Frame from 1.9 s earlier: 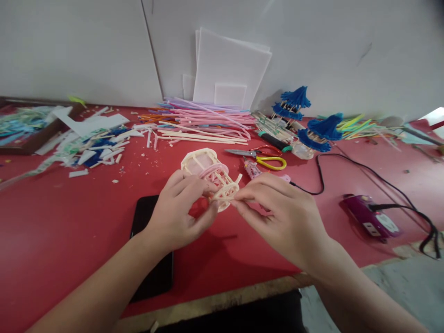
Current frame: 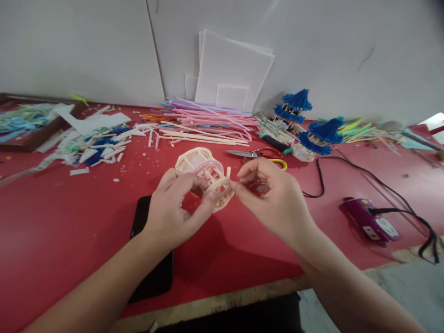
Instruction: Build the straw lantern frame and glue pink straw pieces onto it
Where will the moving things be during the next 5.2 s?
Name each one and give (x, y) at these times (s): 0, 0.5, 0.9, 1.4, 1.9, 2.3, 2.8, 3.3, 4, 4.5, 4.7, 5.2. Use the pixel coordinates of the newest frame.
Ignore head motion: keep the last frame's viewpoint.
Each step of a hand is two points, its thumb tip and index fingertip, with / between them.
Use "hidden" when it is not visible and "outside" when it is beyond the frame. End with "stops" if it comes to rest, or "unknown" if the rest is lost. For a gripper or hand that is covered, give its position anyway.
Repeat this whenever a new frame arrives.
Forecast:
cream and pink straw lantern frame: (207, 176) (205, 173) (204, 170) (216, 176) (225, 199) (226, 204) (226, 209) (227, 215) (225, 213) (230, 210) (229, 210) (229, 214)
left hand: (212, 193)/(207, 195) (213, 193)/(209, 195) (214, 191)/(209, 193) (205, 182)/(206, 177) (215, 181)/(210, 189) (218, 199)/(210, 191) (206, 207)/(206, 204) (211, 203)/(211, 207) (207, 196)/(208, 206) (213, 195)/(208, 206) (218, 190)/(213, 199) (220, 194)/(218, 201)
right hand: (236, 184)/(240, 183) (228, 182)/(231, 182) (225, 185)/(227, 180) (228, 168)/(231, 174) (218, 174)/(219, 181) (222, 177)/(222, 180) (230, 172)/(226, 180) (226, 193)/(227, 189) (217, 189)/(219, 193) (237, 185)/(235, 191) (234, 185)/(233, 194) (240, 196)/(234, 201)

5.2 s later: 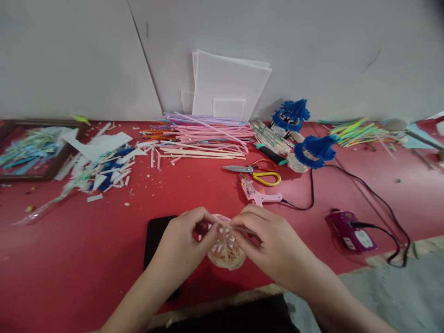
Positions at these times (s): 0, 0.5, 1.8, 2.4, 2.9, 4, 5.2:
cream and pink straw lantern frame: (226, 244) (225, 243) (225, 245) (220, 236) (220, 234) (223, 238) (222, 241)
left hand: (218, 225)/(217, 230) (221, 226)/(219, 227) (217, 236)/(221, 223) (216, 223)/(213, 221) (216, 223)/(212, 221) (219, 227)/(216, 221) (218, 224)/(205, 226)
right hand: (235, 229)/(230, 232) (234, 228)/(227, 228) (233, 221)/(230, 216) (233, 229)/(230, 225) (233, 223)/(227, 221) (239, 229)/(232, 233) (225, 227)/(228, 232)

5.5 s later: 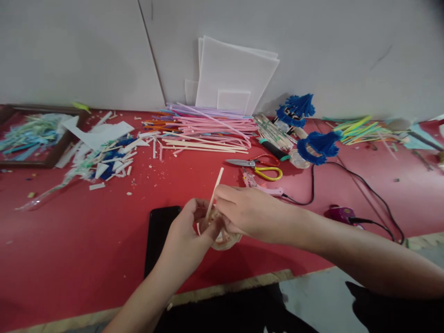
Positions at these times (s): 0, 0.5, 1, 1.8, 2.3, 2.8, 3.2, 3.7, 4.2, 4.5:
cream and pink straw lantern frame: (223, 232) (224, 229) (226, 229) (221, 225) (224, 227) (222, 227) (222, 226) (219, 223) (224, 226) (223, 227)
left hand: (221, 218)/(214, 215) (222, 222)/(215, 211) (219, 222)/(212, 210) (215, 218)/(207, 209) (219, 220)/(210, 211) (218, 219)/(208, 208) (217, 217)/(208, 204) (196, 216)/(198, 214) (215, 216)/(208, 217) (215, 218)/(208, 219)
right hand: (229, 216)/(229, 220) (226, 219)/(224, 220) (226, 218)/(231, 219) (224, 203)/(228, 206) (225, 203)/(238, 209) (238, 211)/(243, 199) (233, 203)/(243, 194) (239, 201)/(242, 187) (217, 207)/(217, 211) (220, 211)/(224, 218)

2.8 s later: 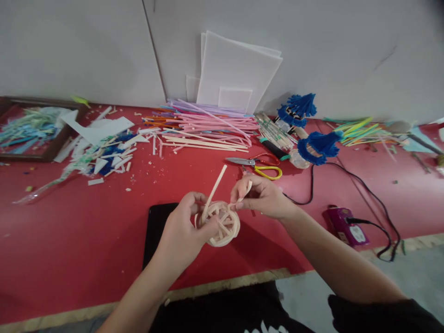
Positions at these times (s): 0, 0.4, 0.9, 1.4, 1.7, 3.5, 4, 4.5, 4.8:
pink hot glue gun: (262, 186) (262, 186) (262, 186) hidden hidden (263, 207) (258, 205) (263, 207) (264, 206)
left hand: (217, 216)/(207, 205) (216, 214)/(207, 201) (195, 212)/(197, 211) (214, 213)/(207, 214) (214, 215)/(207, 216) (222, 183)/(216, 176) stops
right hand: (238, 208)/(243, 197) (232, 200)/(242, 192) (238, 198)/(242, 185) (217, 204)/(216, 208) (220, 208)/(223, 215) (264, 207)/(258, 209) (265, 205)/(265, 213) (271, 206)/(283, 215) (273, 206)/(282, 213)

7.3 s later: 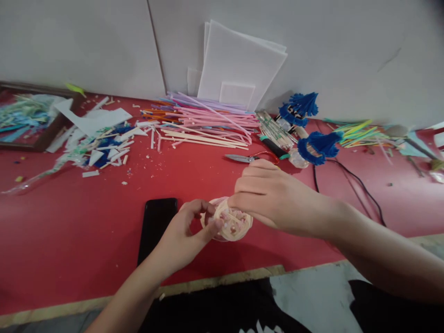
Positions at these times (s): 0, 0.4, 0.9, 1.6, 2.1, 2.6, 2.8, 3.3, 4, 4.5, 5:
left hand: (219, 218)/(215, 215) (217, 213)/(216, 208) (224, 221)/(224, 200) (227, 227)/(222, 208) (229, 230)/(222, 209) (229, 231)/(225, 212) (226, 224)/(225, 210) (225, 220)/(225, 213) (221, 210)/(224, 210) (216, 208)/(217, 210) (220, 199)/(220, 203)
right hand: (238, 199)/(241, 213) (234, 200)/(235, 209) (232, 200)/(232, 207) (239, 207)/(237, 213) (227, 203)/(236, 212) (232, 203)/(242, 214) (231, 208)/(240, 215) (233, 204)/(228, 204) (239, 204)/(245, 202) (237, 208)/(242, 204) (238, 210)/(240, 200)

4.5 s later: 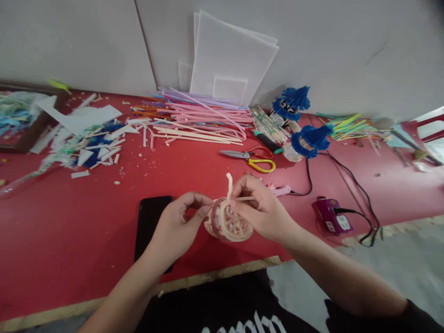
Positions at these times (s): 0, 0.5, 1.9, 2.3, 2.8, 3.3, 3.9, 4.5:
cream and pink straw lantern frame: (229, 220) (228, 220) (232, 221) (233, 220) (235, 222) (224, 203) (214, 199) (219, 199)
left hand: (211, 205)/(212, 206) (214, 195)/(215, 199) (227, 201)/(224, 205) (228, 199)/(227, 200) (227, 206)/(228, 202) (210, 218)/(207, 212) (196, 201)/(193, 193) (229, 186)/(230, 179)
right hand: (232, 203)/(236, 199) (233, 204)/(234, 195) (234, 199)/(230, 190) (236, 198)/(228, 189) (240, 201)/(228, 194) (234, 184)/(234, 181) (232, 200)/(233, 194) (232, 198)/(231, 194)

